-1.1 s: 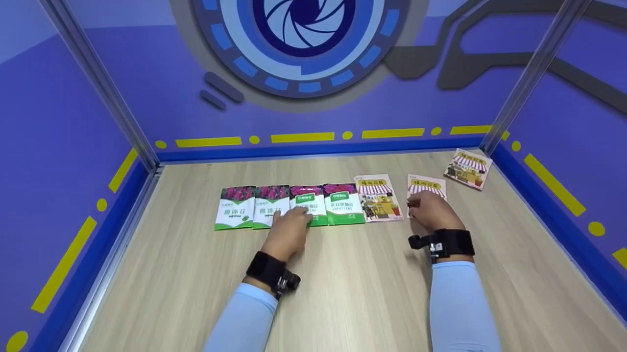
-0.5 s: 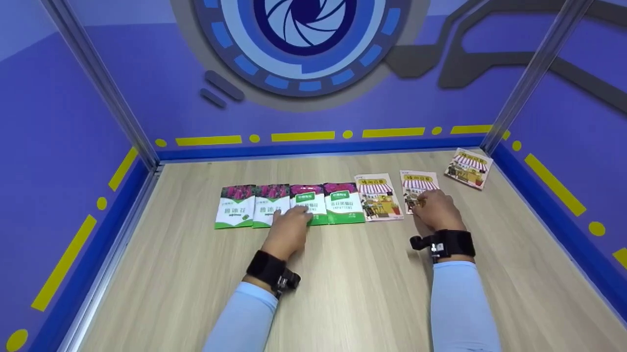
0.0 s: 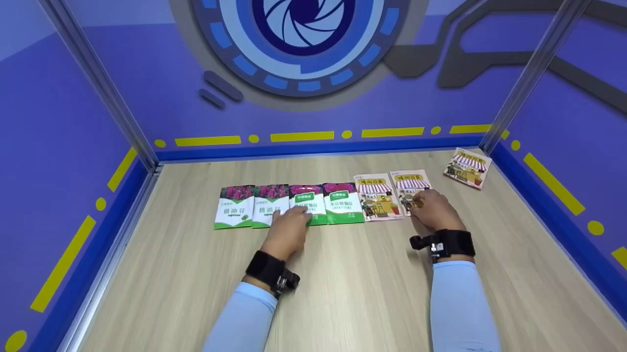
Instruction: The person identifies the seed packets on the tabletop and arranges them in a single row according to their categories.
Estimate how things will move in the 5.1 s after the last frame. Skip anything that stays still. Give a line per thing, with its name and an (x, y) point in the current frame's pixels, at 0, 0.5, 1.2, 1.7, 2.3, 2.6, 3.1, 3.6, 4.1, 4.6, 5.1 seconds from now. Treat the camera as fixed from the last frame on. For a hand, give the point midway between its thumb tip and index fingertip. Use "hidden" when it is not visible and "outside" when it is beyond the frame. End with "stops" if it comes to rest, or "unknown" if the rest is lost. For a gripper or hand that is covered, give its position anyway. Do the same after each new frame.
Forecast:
pink seed packet with market stall picture: (467, 168) (467, 168) (467, 168) (467, 168) (467, 168) (467, 168) (467, 168) (468, 168) (460, 175) (454, 186) (450, 188)
right hand: (415, 209) (413, 210) (413, 211) (412, 211) (412, 209) (411, 203) (434, 189) (449, 189) (455, 196) (455, 202) (448, 203)

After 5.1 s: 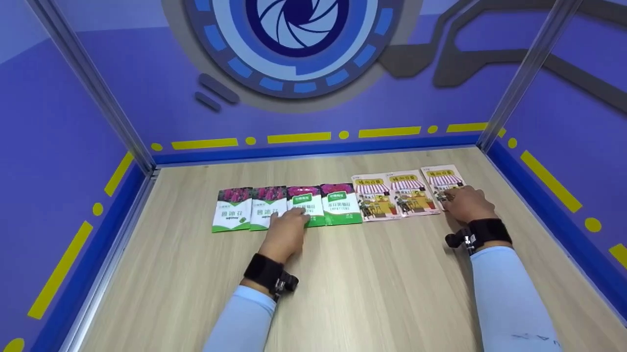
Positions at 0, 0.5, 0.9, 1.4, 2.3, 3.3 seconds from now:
right hand: (446, 202) (445, 202) (445, 202) (415, 190) (372, 207) (372, 215)

